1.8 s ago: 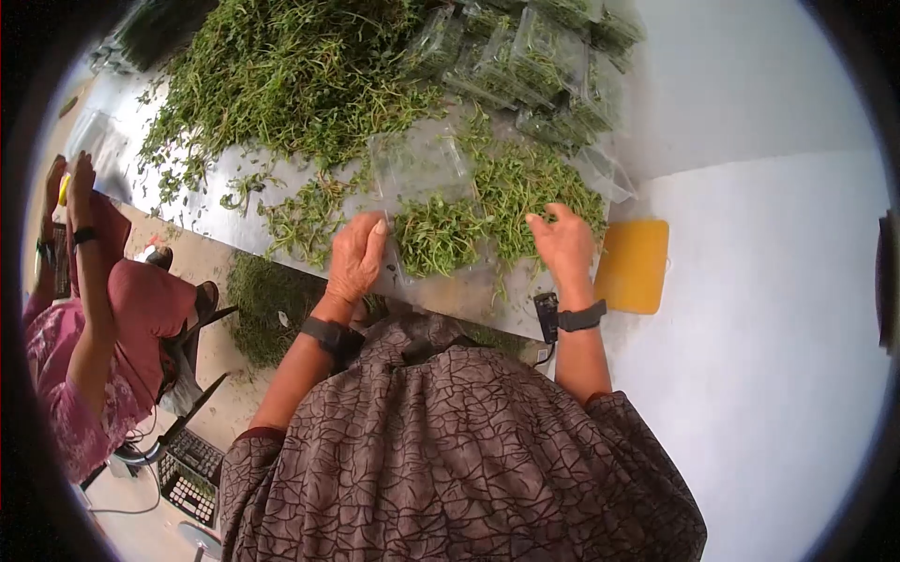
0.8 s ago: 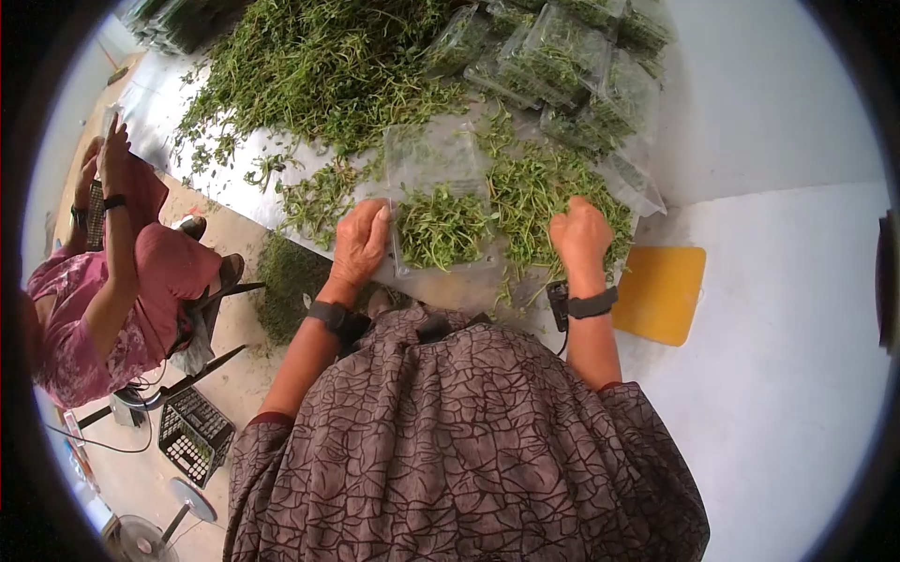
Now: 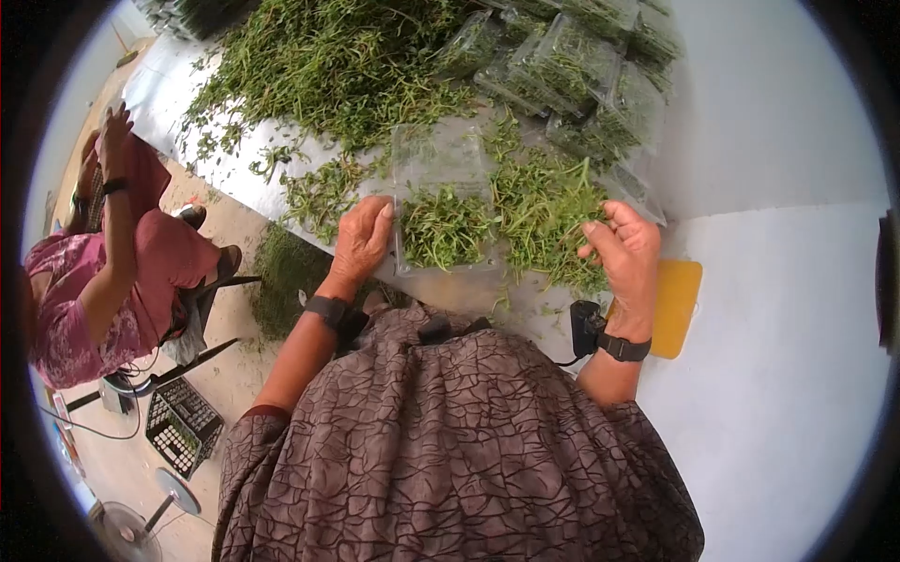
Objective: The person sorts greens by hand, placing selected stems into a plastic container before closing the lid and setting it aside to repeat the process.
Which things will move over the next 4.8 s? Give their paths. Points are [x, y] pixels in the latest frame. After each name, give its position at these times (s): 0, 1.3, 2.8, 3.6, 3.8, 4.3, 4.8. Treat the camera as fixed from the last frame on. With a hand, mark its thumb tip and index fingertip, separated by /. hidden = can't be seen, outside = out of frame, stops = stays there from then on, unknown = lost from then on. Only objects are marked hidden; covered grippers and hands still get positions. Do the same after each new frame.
small bunch of leafy green stems: [582, 212] [442, 232] hidden hidden hidden hidden hidden
short green sprig: hidden hidden hidden hidden hidden [571, 210] [554, 244]
left hand: [388, 208]/[390, 205] [368, 233]/[373, 211] [425, 269]/[440, 231] [437, 270]/[447, 230] [446, 274]/[460, 236] [448, 271]/[454, 238] [464, 263]/[502, 215]
right hand: [590, 220]/[589, 210] [459, 272]/[449, 247] [457, 286]/[460, 264] [477, 263]/[481, 245] [528, 231]/[534, 210] [554, 227]/[561, 222] [566, 238]/[561, 223]

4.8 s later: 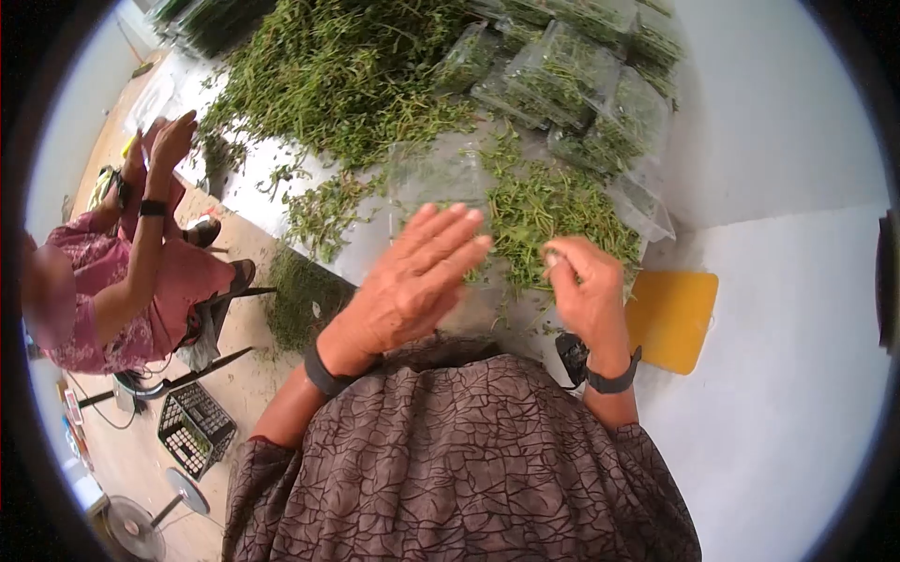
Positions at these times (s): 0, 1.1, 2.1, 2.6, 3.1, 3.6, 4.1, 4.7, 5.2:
short green sprig: [547, 263] [473, 302] hidden hidden hidden hidden hidden hidden hidden
short green sprig: hidden hidden hidden hidden [569, 234] [557, 256] [465, 311] [454, 333] [476, 341]
left hand: [452, 284]/[486, 235] [443, 310]/[455, 297] [409, 301]/[419, 261] [442, 298]/[464, 258] [447, 297]/[455, 262] [453, 284]/[491, 232] [449, 320]/[458, 299] [447, 335]/[440, 330] [449, 355]/[448, 344]
right hand: [559, 257]/[554, 241] [481, 286]/[475, 281] [477, 290]/[473, 270] [515, 273]/[518, 250] [558, 240]/[564, 242] [560, 250]/[558, 250] [468, 320]/[482, 314] [467, 339]/[475, 335] [483, 340]/[479, 338]

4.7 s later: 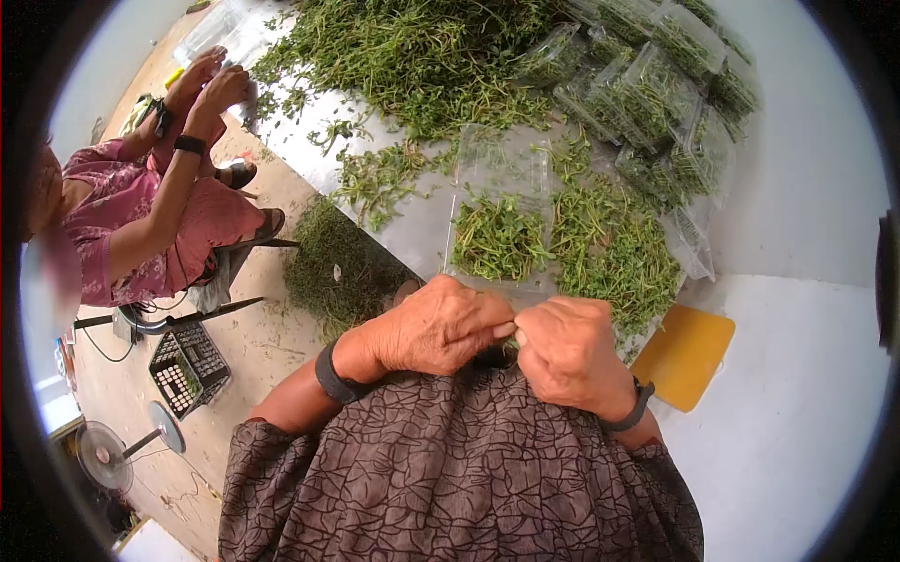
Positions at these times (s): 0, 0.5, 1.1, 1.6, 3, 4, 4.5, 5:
short green sprig: [512, 334] [547, 350] hidden hidden hidden hidden hidden hidden
short green sprig: hidden hidden hidden hidden hidden [634, 244] [520, 292] [496, 301]
left hand: [505, 335]/[497, 328] [515, 359]/[518, 348] [464, 280]/[494, 230] [459, 296]/[477, 260] [490, 275]/[522, 234] [495, 285]/[515, 248] [494, 305]/[524, 278] [476, 309]/[475, 302]
right hand: [522, 342]/[534, 340] [554, 350]/[551, 348] [553, 267]/[562, 240] [529, 298]/[530, 274] [556, 263]/[566, 240] [640, 248]/[644, 241] [531, 305]/[534, 303] [505, 303]/[515, 317]

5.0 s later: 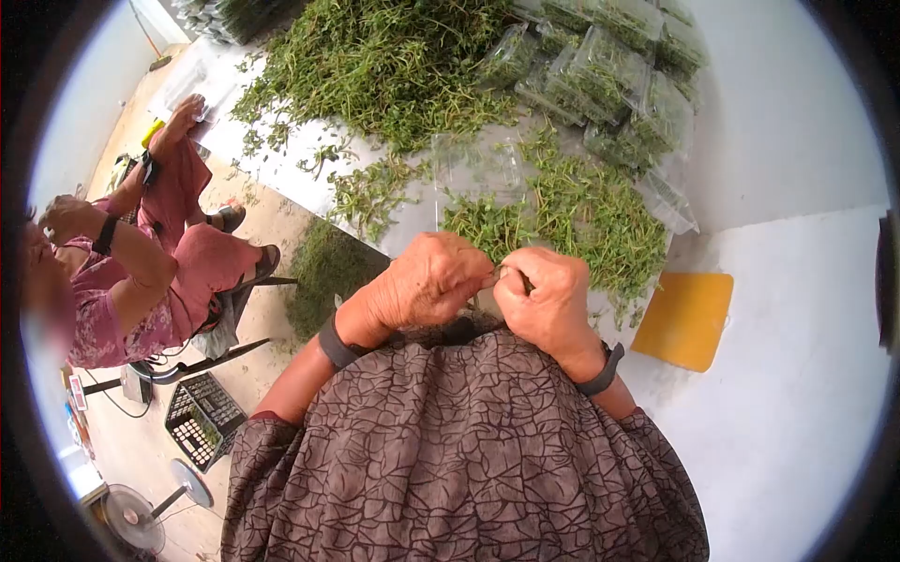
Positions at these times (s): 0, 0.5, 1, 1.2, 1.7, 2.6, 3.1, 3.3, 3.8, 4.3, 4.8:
short green sprig: [498, 274] [458, 272] [452, 242] [480, 260] hidden hidden hidden hidden hidden hidden hidden
left hand: [481, 285]/[479, 279] [460, 254]/[456, 267] [442, 238]/[454, 234] [465, 252]/[476, 247] [446, 239]/[457, 212] [471, 282]/[490, 241] [471, 279]/[489, 239] [449, 273]/[466, 228] [462, 286]/[477, 247] [468, 269]/[491, 231] [483, 263]/[498, 229]
right hand: [506, 274]/[518, 285] [569, 215]/[559, 212] [508, 245]/[508, 223] [481, 276]/[481, 260] [534, 215]/[532, 203] [513, 233]/[514, 212] [507, 229]/[512, 212] [536, 230]/[537, 208] [501, 245]/[504, 221] [544, 267]/[542, 245] [517, 274]/[522, 256]

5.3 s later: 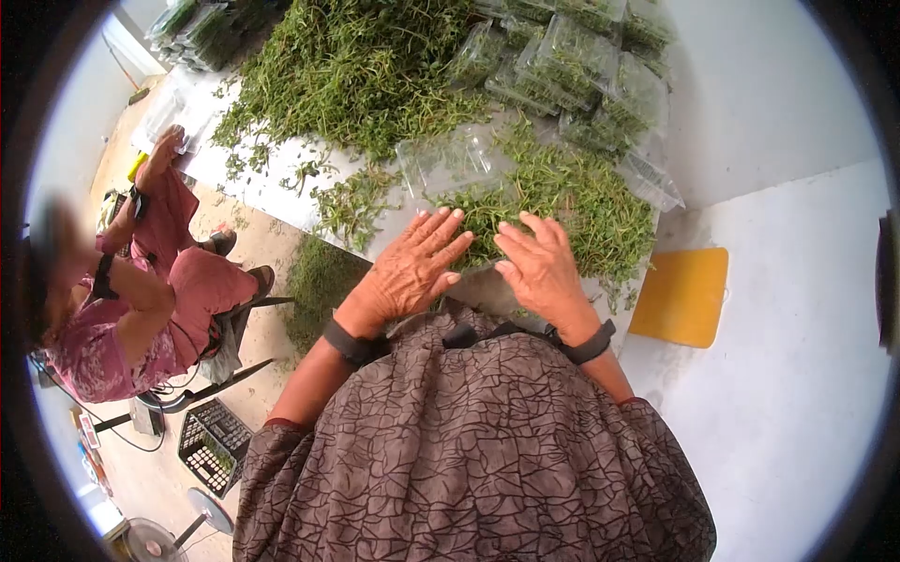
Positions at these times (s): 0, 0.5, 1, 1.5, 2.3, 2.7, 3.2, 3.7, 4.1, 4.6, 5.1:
bushy green sprig: hidden hidden hidden hidden hidden hidden hidden hidden hidden [575, 172] [574, 133]
left hand: [456, 275]/[472, 231] [475, 282]/[483, 241] [474, 278]/[481, 238] [463, 261]/[462, 221] [459, 291]/[473, 252] [461, 291]/[471, 247] [470, 286]/[480, 245] [464, 273]/[475, 231] [447, 259]/[457, 221] [402, 276]/[409, 257] [386, 270]/[393, 254]
right hand: [501, 265]/[502, 238] [483, 239]/[491, 213] [484, 227]/[487, 208] [490, 237]/[493, 211] [507, 268]/[508, 242] [518, 244]/[521, 216] [489, 224]/[491, 201] [492, 222]/[492, 195] [522, 191]/[522, 168] [563, 182]/[562, 178] [593, 156]/[591, 143]

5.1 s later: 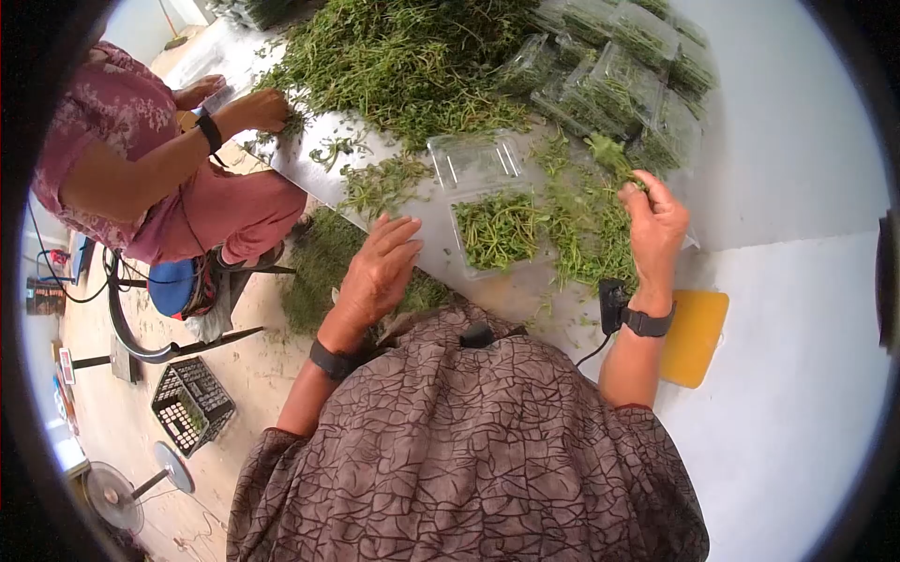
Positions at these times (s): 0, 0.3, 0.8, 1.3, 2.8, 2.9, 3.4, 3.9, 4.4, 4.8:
clear plastic clamshell container: [487, 204] [487, 204] [487, 204] [487, 204] [485, 201] [485, 199] [490, 207] [491, 212] [502, 231] [497, 241]
bushy green sprig: [613, 160] [618, 143] [536, 170] [521, 217] hidden hidden hidden hidden hidden hidden
left hand: [407, 258]/[418, 244] [414, 243]/[432, 223] [477, 248]/[471, 169] [439, 265]/[456, 214] [437, 168]/[432, 165] [440, 170]/[432, 165] [440, 202]/[443, 183] [435, 215]/[433, 203] [443, 236]/[449, 213] [443, 246]/[456, 224]
right hand: [627, 185]/[627, 172] [635, 178]/[635, 161] [551, 204]/[549, 184] [555, 233]/[554, 210] [536, 237]/[530, 218] [534, 236]/[526, 218] [550, 237]/[556, 206] [547, 234]/[548, 212] [541, 231]/[542, 210] [537, 236]/[539, 210]

